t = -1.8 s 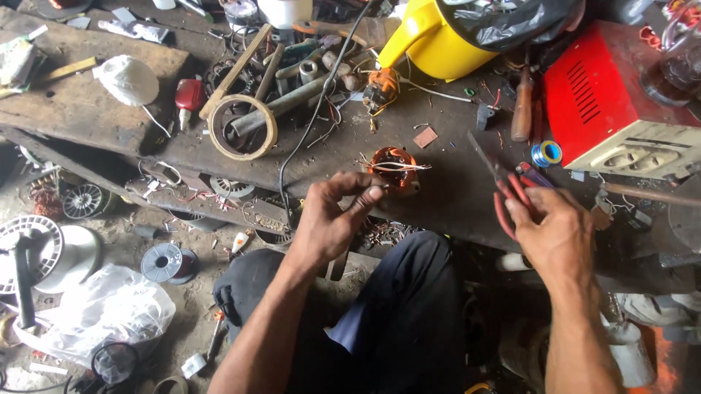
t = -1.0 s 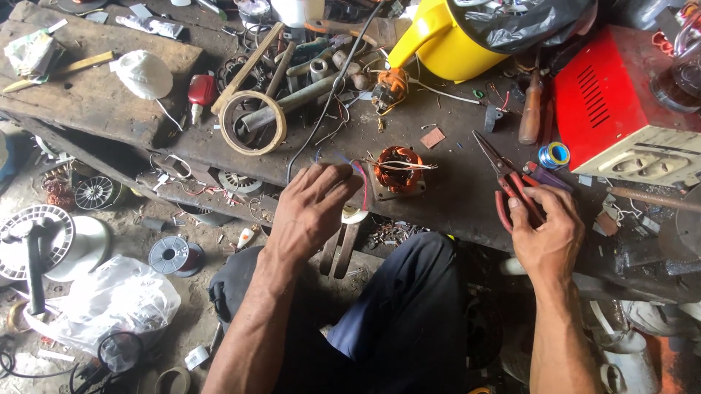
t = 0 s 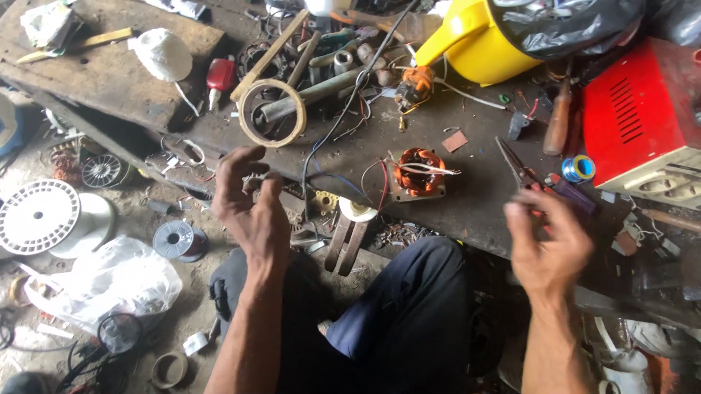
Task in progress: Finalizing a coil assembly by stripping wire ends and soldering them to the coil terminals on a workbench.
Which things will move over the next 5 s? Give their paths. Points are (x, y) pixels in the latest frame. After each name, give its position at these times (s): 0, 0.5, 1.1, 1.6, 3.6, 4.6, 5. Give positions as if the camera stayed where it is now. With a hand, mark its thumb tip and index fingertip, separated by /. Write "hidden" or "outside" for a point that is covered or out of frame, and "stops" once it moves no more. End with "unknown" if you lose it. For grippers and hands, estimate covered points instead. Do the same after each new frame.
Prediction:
orange-handled soldering iron: (215, 326) (215, 326) (215, 326) (215, 326) (216, 296) (184, 226) (256, 266)
left hand: (274, 177)/(266, 152) (301, 166)/(303, 157) (308, 164)/(308, 159) (305, 165)/(300, 157) (215, 287)/(226, 284) (236, 242)/(237, 236) (233, 322)/(255, 311)
right hand: (515, 203)/(520, 193) (460, 174)/(461, 168) (460, 198)/(461, 197) (476, 197)/(483, 186) (458, 272)/(455, 263) (202, 228)/(208, 203) (264, 266)/(266, 279)

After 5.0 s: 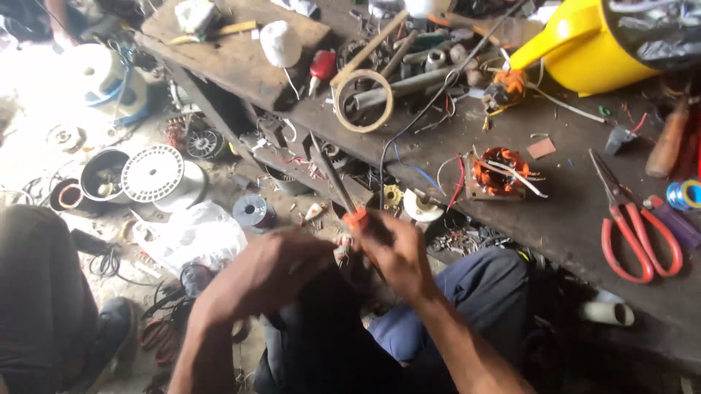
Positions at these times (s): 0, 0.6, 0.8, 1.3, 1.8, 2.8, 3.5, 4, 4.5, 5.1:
orange-handled soldering iron: (354, 217) (486, 276) (494, 282) (466, 323) (493, 304) (506, 275) (486, 261) stops
small blue solder spool: (685, 195) (685, 195) (635, 212) (447, 279) (416, 252) (371, 213) stops
left hand: (322, 265)/(338, 262) (680, 235)/outside outside (467, 271)/(458, 273) (438, 304)/(438, 307) (388, 198)/(385, 208) (383, 189)/(379, 201) stops
right hand: (351, 226)/(348, 240) (447, 296)/(431, 272) (461, 326)/(446, 301) (448, 334)/(447, 319) (470, 313)/(453, 307) (501, 293)/(506, 278) (491, 273)/(485, 264) (492, 276)/(486, 263) (487, 273)/(479, 263) (485, 273)/(479, 263)

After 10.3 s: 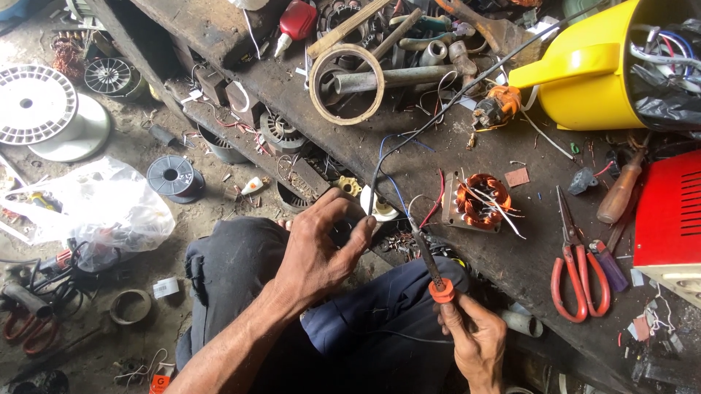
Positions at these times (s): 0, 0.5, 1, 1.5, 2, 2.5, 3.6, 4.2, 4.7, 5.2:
small blue solder spool: (342, 230) (342, 230) (346, 230) (348, 232) (350, 231) (352, 232) (355, 232) (358, 229) (362, 231) (365, 227)
left hand: (370, 219)/(354, 235) (373, 218)/(356, 233) (375, 219)/(361, 233) (378, 220)/(367, 232) (379, 220)/(369, 233) (382, 221)/(373, 233) (385, 222)/(376, 235) (387, 218)/(377, 230) (392, 222)/(383, 229) (392, 218)/(383, 226)

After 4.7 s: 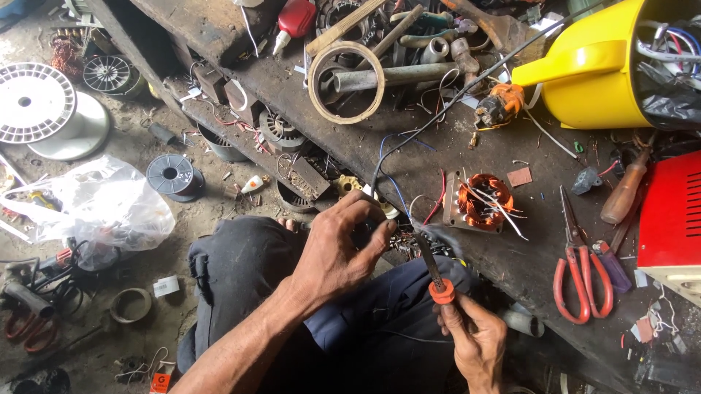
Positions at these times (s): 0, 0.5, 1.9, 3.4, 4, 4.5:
orange-handled soldering iron: (440, 289) (439, 289) (462, 313) (446, 300) stops
small blue solder spool: (363, 232) (365, 228) (416, 320) (356, 237) stops
left hand: (393, 223)/(385, 230) (393, 220)/(384, 227) (434, 338)/(426, 328) (381, 225)/(379, 235) stops
right hand: (446, 304)/(438, 290) (445, 306)/(440, 289) (440, 329)/(446, 307) (449, 319)/(450, 302) stops

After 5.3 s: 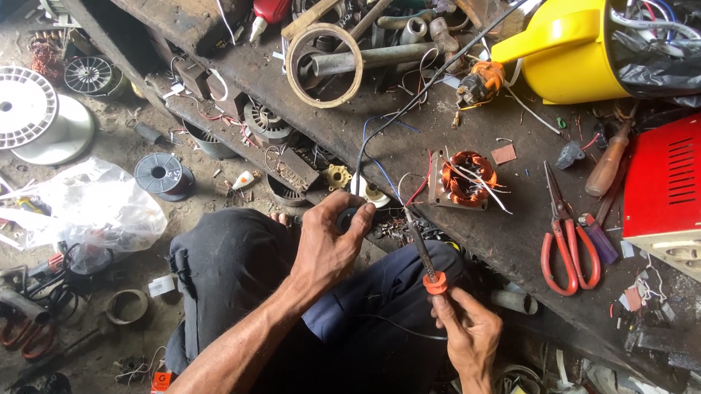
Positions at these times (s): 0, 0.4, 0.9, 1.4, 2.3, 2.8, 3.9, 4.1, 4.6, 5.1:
small blue solder spool: (347, 218) (349, 218) (353, 218) (353, 218) (358, 215) (362, 213) (365, 214) stops
left hand: (370, 205)/(367, 219) (372, 206)/(369, 220) (375, 205)/(374, 215) (375, 204)/(373, 218) (381, 202)/(376, 217) (384, 202)/(381, 209) (386, 203)/(384, 211) stops

